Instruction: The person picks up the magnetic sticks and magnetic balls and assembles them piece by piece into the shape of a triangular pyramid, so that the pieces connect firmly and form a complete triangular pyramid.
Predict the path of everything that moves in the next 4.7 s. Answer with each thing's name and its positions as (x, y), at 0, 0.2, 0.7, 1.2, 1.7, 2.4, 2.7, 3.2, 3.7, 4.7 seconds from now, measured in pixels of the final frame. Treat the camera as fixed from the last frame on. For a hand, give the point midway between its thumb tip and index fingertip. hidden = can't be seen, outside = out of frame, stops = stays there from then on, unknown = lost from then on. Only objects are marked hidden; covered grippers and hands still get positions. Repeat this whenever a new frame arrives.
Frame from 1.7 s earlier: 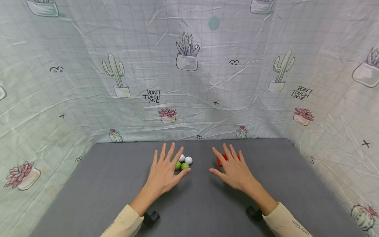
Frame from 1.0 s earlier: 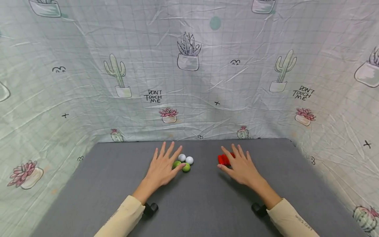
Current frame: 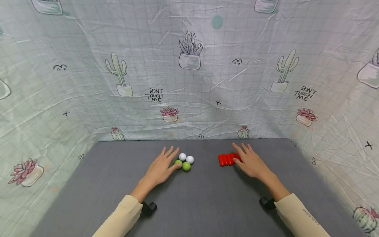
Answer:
green magnetic ball: (178, 163) (178, 163) (178, 163) (178, 163) (178, 164) (177, 166) (176, 167) (178, 171) (182, 181) (187, 188)
red magnetic stick: hidden (242, 160) (242, 160) (242, 160) (243, 161) (244, 160) (244, 160) (243, 162) (238, 164) (221, 173)
left hand: (179, 157) (178, 157) (176, 158) (178, 162) (177, 163) (177, 165) (176, 166) (177, 170) (181, 181) (188, 188)
right hand: (233, 152) (235, 152) (238, 152) (239, 158) (241, 161) (242, 158) (242, 158) (239, 160) (234, 163) (220, 174)

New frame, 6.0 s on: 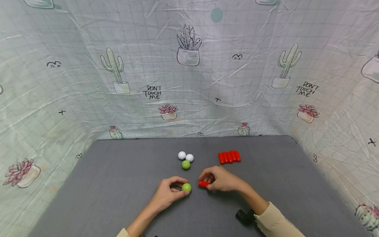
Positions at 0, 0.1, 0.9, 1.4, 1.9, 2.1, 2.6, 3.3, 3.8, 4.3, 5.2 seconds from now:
green magnetic ball: (186, 165) (186, 165) (186, 165) (186, 165) (186, 165) (186, 165) (186, 165) (186, 165) (186, 166) (185, 168) (196, 172)
red magnetic stick: (205, 184) (203, 185) (199, 188) stops
right hand: (203, 185) (202, 186) (198, 189) (197, 190) (197, 190) (197, 189) (193, 179) (186, 164) (183, 169) (183, 169) (193, 172)

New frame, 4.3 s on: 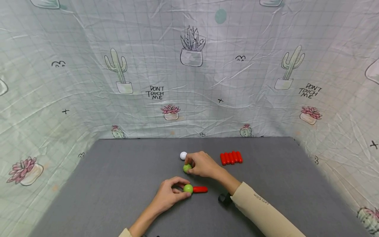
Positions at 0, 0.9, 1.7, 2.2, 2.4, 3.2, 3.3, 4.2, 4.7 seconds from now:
green magnetic ball: (187, 169) (198, 172) (211, 184) (212, 185) (212, 188) stops
right hand: (185, 170) (195, 173) (208, 185) (210, 187) (211, 190) (211, 191) (211, 191) (230, 165) (238, 152)

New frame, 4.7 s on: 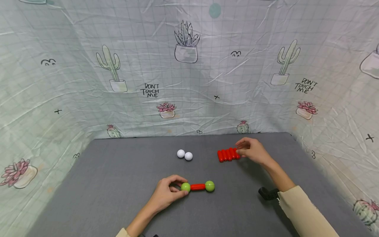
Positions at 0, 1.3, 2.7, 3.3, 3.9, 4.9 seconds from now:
red magnetic stick: (237, 153) (239, 154) (223, 160) (209, 165) (202, 174) (202, 176)
right hand: (235, 149) (237, 153) (222, 160) (207, 165) (200, 174) (200, 175)

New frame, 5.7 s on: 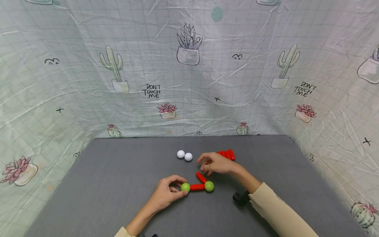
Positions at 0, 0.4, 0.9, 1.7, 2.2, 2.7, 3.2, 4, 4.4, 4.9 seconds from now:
white magnetic ball: (188, 157) (188, 157) (188, 157) (189, 156) (192, 159) (194, 167) (194, 169) (195, 169) stops
right hand: (199, 167) (192, 154) (187, 155) (186, 157) (190, 161) (192, 169) (192, 171) (193, 171) stops

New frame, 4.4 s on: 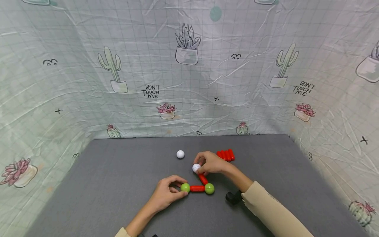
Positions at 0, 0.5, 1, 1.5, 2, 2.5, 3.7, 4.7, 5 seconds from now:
red magnetic stick: (232, 155) (232, 155) (232, 155) (232, 155) (232, 155) (232, 155) (233, 155) (223, 153) (209, 158)
right hand: (194, 170) (195, 169) (195, 169) (196, 165) (213, 150) (227, 147) (233, 153) (220, 150) (207, 156)

